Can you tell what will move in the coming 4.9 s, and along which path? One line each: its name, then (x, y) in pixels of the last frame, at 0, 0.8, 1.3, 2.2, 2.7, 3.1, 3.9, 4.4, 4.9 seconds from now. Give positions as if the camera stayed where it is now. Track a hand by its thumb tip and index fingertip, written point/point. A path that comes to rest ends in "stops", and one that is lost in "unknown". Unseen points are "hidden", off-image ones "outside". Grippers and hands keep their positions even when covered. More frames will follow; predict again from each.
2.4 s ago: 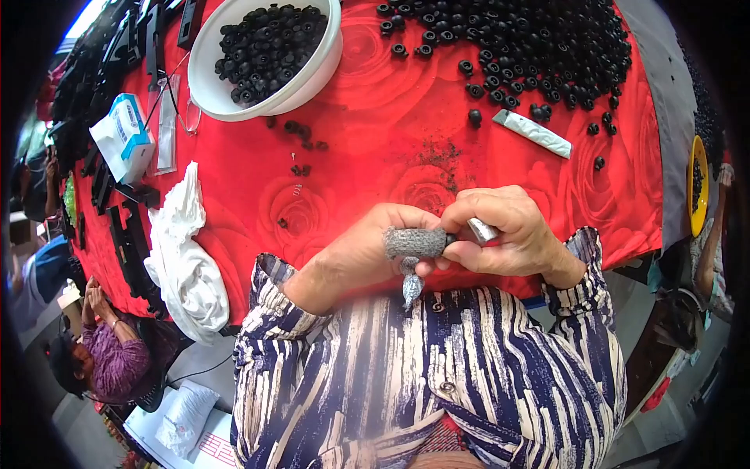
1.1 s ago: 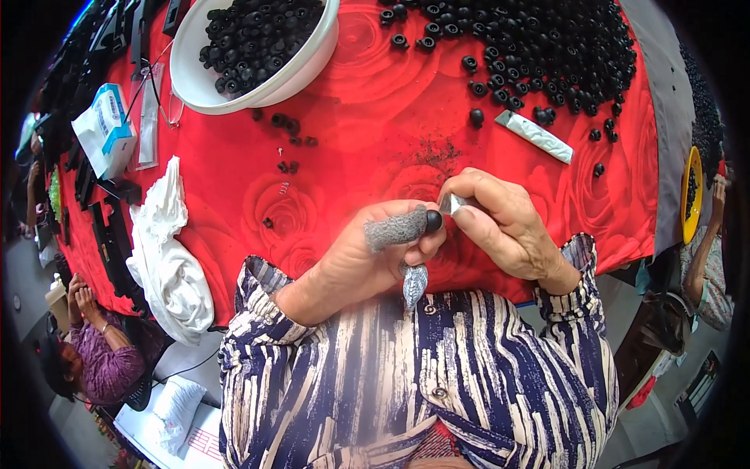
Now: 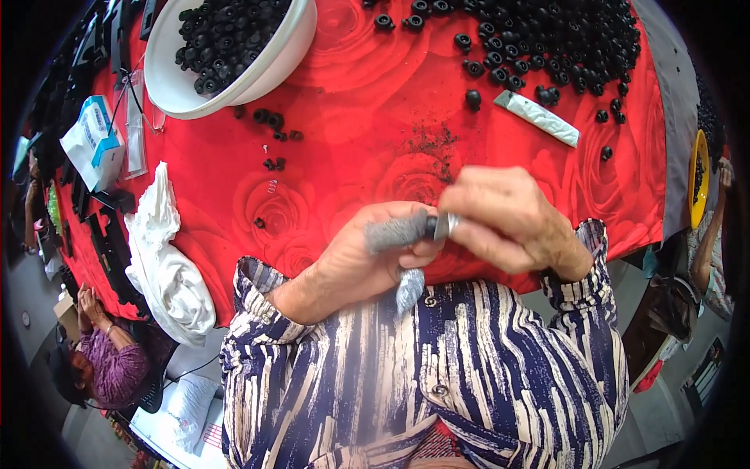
metal scraping blade: (446, 226) (475, 259) (467, 240) (511, 217) (466, 239) (477, 256) (479, 305) (506, 286) (450, 218)
round black plastic cap: (430, 227) (429, 207) hidden hidden hidden hidden hidden hidden hidden
round black plastic cap: hidden hidden hidden (446, 162) (436, 229) (439, 221) (437, 247) stops
left hand: (415, 219)/(440, 232) (410, 207)/(430, 204) (237, 34)/(228, 10) (449, 176)/(446, 149) (423, 235)/(432, 223) (410, 215)/(439, 195) (419, 252)/(434, 239) (417, 243)/(440, 224) (412, 242)/(439, 223)
right hand: (461, 229)/(449, 213) (438, 226)/(447, 219) (442, 217)/(458, 212) (477, 200)/(490, 172) (438, 245)/(421, 216) (428, 226)/(438, 216) (437, 250)/(443, 250) (445, 250)/(454, 234) (459, 232)/(440, 207)

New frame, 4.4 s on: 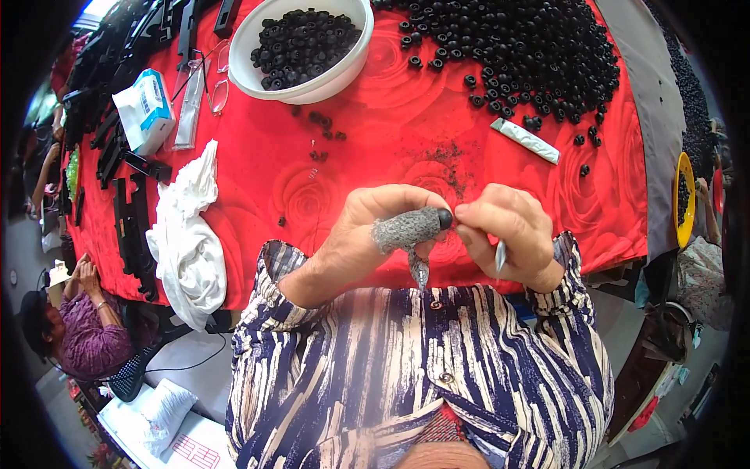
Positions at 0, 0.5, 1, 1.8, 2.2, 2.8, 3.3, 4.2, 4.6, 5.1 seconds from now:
metal scraping blade: (500, 254) (455, 201) (452, 202) (470, 190) (460, 220) (479, 260) (457, 196) (449, 203) (442, 225) (463, 239)
round black plastic cap: (444, 218) (443, 217) (442, 215) (429, 196) (443, 207) (445, 217) (440, 213) (438, 217) (434, 218) (443, 213)
left hand: (429, 216)/(446, 208) (425, 212)/(446, 205) (423, 209)/(446, 204) (409, 194)/(429, 193) (430, 202)/(445, 204) (430, 214)/(449, 210) (420, 206)/(441, 203) (422, 203)/(444, 210) (426, 202)/(441, 212) (432, 210)/(446, 219)
right hand: (450, 230)/(458, 203) (462, 211)/(447, 194) (459, 213)/(448, 196) (472, 196)/(463, 181) (443, 221)/(446, 195) (445, 232)/(451, 212) (464, 207)/(453, 187) (455, 208)/(448, 198) (450, 227)/(445, 205) (444, 226)/(445, 200)

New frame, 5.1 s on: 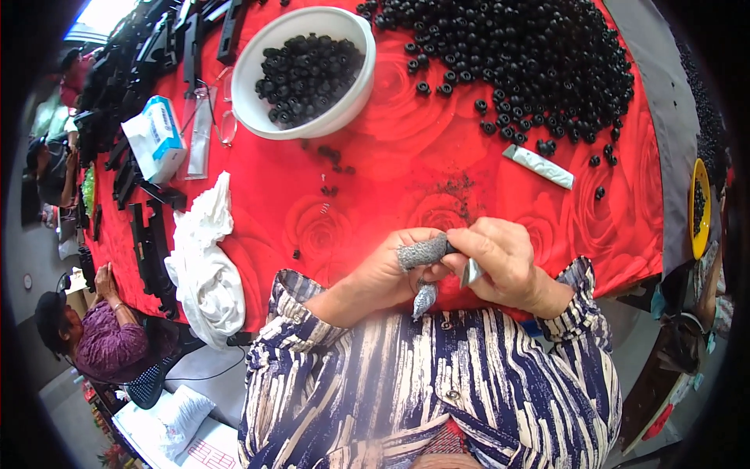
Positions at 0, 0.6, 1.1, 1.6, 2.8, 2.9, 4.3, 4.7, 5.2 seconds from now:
metal scraping blade: (470, 272) (477, 270) (467, 262) (467, 263) (502, 229) (501, 230) (484, 278) (500, 293) (500, 251)
left hand: (440, 242)/(455, 249) (355, 177)/(362, 163) (497, 95)/(503, 62) (475, 122)/(488, 105) (408, 194)/(406, 174) (411, 196)/(407, 177) (445, 258)/(455, 248) (444, 266)/(460, 259) (439, 257)/(460, 246)
right hand: (452, 258)/(452, 235) (453, 249)/(466, 244) (452, 243)/(467, 239) (454, 243)/(470, 237) (477, 206)/(493, 199) (477, 208)/(492, 201) (459, 268)/(458, 244) (458, 273)/(459, 254) (477, 274)/(475, 235)

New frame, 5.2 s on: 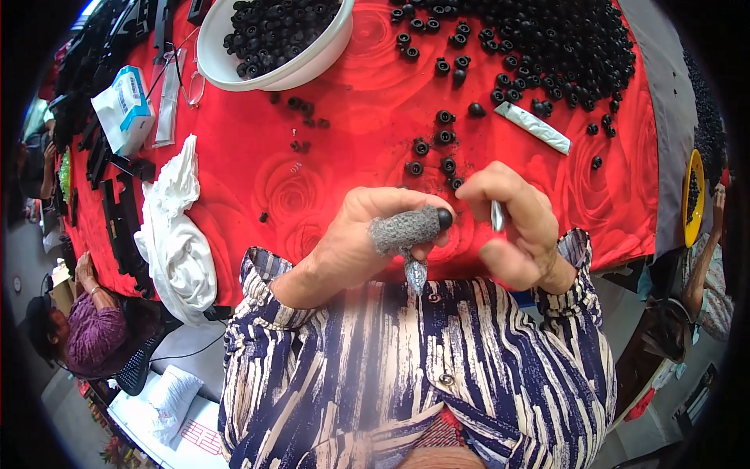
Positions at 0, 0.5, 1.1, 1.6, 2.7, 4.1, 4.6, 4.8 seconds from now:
metal scraping blade: (497, 216) (454, 194) (448, 199) (448, 202) (446, 198) (477, 237) (473, 193) (475, 196)
left hand: (426, 219)/(450, 208) (420, 216)/(444, 198) (414, 209)/(440, 200) (418, 207)/(447, 207) (417, 197)/(444, 197) (241, 41)/(235, 25) (393, 187)/(389, 168) (399, 203)/(397, 183)
right hand: (469, 241)/(467, 195) (463, 206)/(451, 180) (456, 210)/(450, 191) (456, 210)/(447, 193) (452, 206)/(446, 186) (447, 219)/(466, 210) (450, 209)/(469, 169) (458, 212)/(471, 170)

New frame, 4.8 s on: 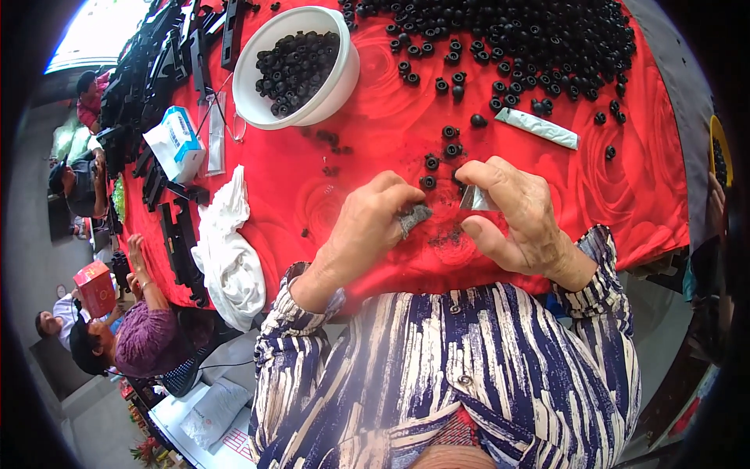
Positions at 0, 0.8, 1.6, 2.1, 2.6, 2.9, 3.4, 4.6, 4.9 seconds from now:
metal scraping blade: (475, 199) (457, 195) (455, 199) (454, 201) (452, 202) (448, 224) (466, 235) (487, 236) (479, 214)
round black plastic cap: (424, 211) (435, 212) (438, 211) (439, 214) (439, 213) (421, 186) (448, 216) hidden hidden
left hand: (420, 215)/(418, 197) (420, 214)/(438, 202) (422, 217)/(437, 201) (428, 219)/(440, 202) (423, 214)/(440, 203) (403, 196)/(422, 180) (430, 209)/(449, 208) (418, 189)/(421, 172) (419, 192)/(424, 167)
right hand: (462, 216)/(467, 176) (462, 207)/(456, 188) (460, 210)/(454, 191) (462, 212)/(454, 193) (460, 211)/(452, 196) (459, 228)/(453, 212) (459, 234)/(441, 199) (465, 216)/(470, 198) (468, 209)/(463, 185)

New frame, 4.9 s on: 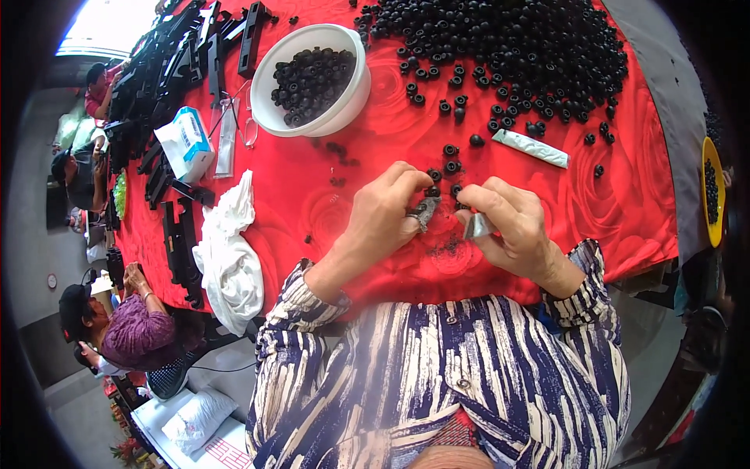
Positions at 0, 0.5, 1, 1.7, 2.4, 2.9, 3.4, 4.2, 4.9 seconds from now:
metal scraping blade: (477, 226) (485, 210) (473, 238) (492, 275) (463, 215) (459, 215) (456, 218) (449, 242) (464, 260)
round black plastic cap: (432, 192) (447, 211) (454, 224) (459, 242) (445, 226) (449, 233) (446, 232) (430, 212) (447, 225)
left hand: (420, 207)/(426, 183) (448, 230)/(438, 203) (435, 216)/(447, 208) (443, 238)/(462, 234) (422, 225)/(446, 215) (427, 230)/(449, 218) (425, 228)/(447, 219) (415, 214)/(436, 206) (432, 220)/(453, 223)
right hand: (467, 222)/(463, 199) (455, 214)/(456, 204) (456, 235)/(446, 209) (459, 251)/(452, 231) (470, 224)/(456, 202) (465, 221)/(458, 203) (465, 225)/(456, 207) (459, 242)/(452, 222) (460, 238)/(446, 214)

